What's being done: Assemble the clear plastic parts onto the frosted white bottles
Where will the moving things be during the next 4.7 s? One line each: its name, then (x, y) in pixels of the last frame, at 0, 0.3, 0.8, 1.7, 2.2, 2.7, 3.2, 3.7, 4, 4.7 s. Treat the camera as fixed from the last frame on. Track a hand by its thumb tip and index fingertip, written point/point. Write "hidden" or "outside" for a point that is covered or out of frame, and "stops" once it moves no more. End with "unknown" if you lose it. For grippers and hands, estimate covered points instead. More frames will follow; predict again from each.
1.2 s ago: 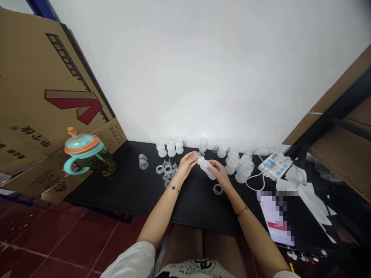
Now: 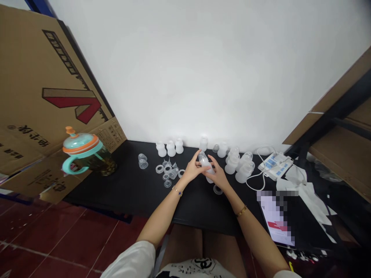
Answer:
left hand: (209, 168)/(201, 150) (210, 172)/(201, 150) (212, 170)/(202, 151) (213, 172)/(203, 153) (214, 171)/(204, 153) (214, 172)/(204, 153) (214, 171)/(204, 153) (207, 162)/(201, 149) (205, 160)/(200, 154) (210, 166)/(204, 155)

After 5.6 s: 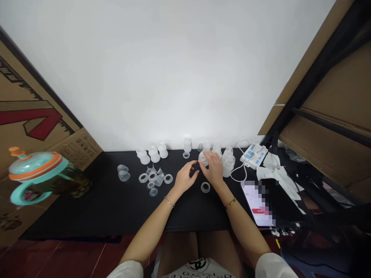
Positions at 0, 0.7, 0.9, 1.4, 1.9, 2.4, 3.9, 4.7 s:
clear plastic screw ring: (168, 178) (168, 178) (168, 178) (168, 178) (168, 178) (168, 178) hidden (176, 180)
clear silicone nipple: (160, 171) (160, 171) (160, 171) (160, 171) (160, 171) (160, 171) hidden (175, 164)
left hand: (197, 171)/(197, 162) (197, 171)/(198, 163) (197, 171)/(198, 164) (197, 171)/(198, 165) (197, 172)/(198, 166) (207, 185)/(206, 178) (165, 169)/(168, 163) (173, 162)/(179, 158)
right hand: (201, 161)/(200, 151) (204, 158)/(206, 149) (204, 158)/(207, 148) (204, 159)/(207, 148) (205, 158)/(208, 147) (205, 157)/(209, 147) (174, 192)/(171, 180) (178, 183)/(178, 180)

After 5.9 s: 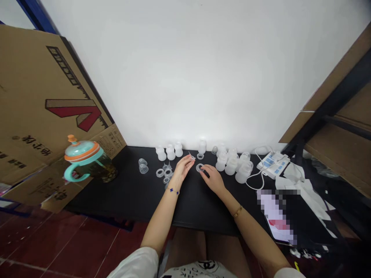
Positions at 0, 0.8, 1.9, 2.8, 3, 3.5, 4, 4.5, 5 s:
clear plastic screw ring: (199, 168) (205, 162) (204, 164) stops
clear silicone nipple: (192, 158) (198, 162) (203, 165) stops
left hand: (191, 158)/(190, 156) (200, 165)/(197, 159) (202, 164)/(201, 161) (198, 160)/(201, 160) (198, 160)/(202, 160) (198, 160)/(201, 161) (198, 160)/(202, 161) (199, 161)/(201, 160) (202, 163)/(201, 160)
right hand: (202, 171)/(199, 168) (207, 167)/(205, 163) stops

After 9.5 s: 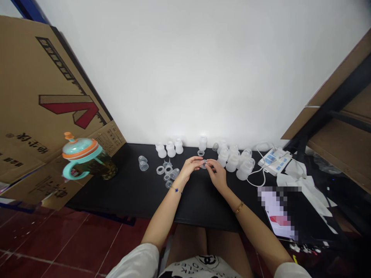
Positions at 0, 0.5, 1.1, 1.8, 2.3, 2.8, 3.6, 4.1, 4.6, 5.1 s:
left hand: (204, 162)/(203, 159) (204, 162)/(203, 159) (205, 162)/(205, 160) (208, 163)/(207, 162) (209, 166)/(208, 164) (204, 160)/(203, 161) (205, 163)/(205, 161) (205, 164)/(205, 163) stops
right hand: (208, 165)/(205, 165) (207, 166)/(204, 164) (208, 165)/(206, 163) (212, 160)/(211, 162) (211, 160)/(211, 163) (210, 160)/(210, 158) (206, 164)/(207, 160) stops

